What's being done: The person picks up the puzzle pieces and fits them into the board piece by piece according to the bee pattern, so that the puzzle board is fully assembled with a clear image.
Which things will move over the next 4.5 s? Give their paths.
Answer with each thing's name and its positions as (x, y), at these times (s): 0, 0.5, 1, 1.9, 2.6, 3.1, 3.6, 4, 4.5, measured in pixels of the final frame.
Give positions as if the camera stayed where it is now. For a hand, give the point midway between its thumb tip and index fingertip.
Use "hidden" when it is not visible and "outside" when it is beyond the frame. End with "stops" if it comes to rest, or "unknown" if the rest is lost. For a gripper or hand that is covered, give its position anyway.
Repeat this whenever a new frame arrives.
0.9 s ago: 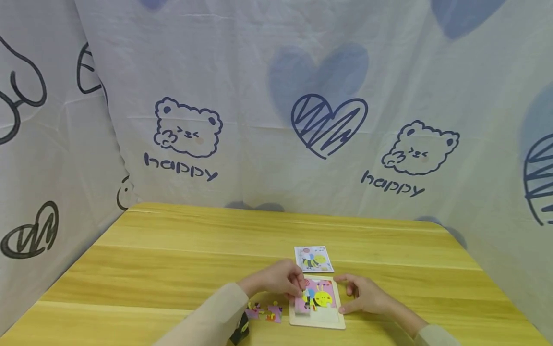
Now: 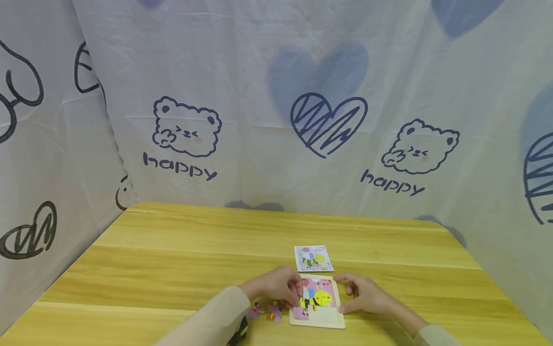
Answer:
left hand: (296, 295) (296, 300) (297, 302) (295, 299) (266, 294) (253, 296) (247, 299) stops

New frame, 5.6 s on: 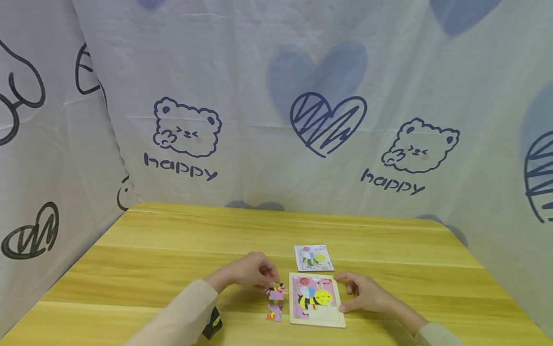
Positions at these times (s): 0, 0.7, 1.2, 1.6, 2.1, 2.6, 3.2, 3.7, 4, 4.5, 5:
pink puzzle piece with bee stripes and legs: (276, 292) (300, 291) (318, 301) (319, 309) stops
left hand: (273, 279) (294, 278) (309, 287) (310, 294) (308, 297) (307, 299) (309, 302) (311, 302) (311, 302) (316, 306) (314, 306)

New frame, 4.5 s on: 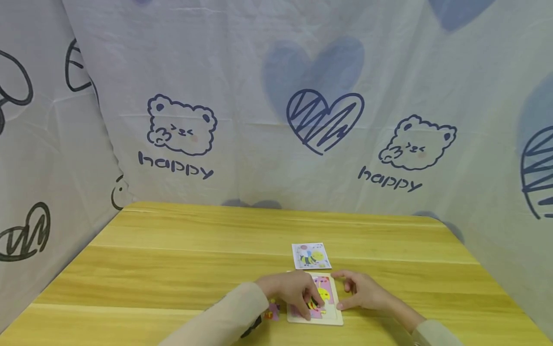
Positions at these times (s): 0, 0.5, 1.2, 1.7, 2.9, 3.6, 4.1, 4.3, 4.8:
left hand: (313, 305) (312, 305) (312, 302) (308, 299) (281, 280) (271, 293) (271, 302) (270, 303) (272, 297)

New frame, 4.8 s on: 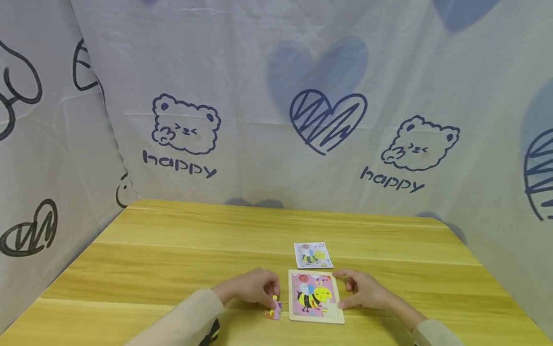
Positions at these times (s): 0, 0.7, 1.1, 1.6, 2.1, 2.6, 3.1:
pink puzzle piece with orange honey pot: (274, 309) (288, 296) (306, 297) (326, 301) (331, 306) stops
left hand: (274, 295) (285, 279) (303, 280) (322, 286) (326, 290) (325, 295) (324, 299)

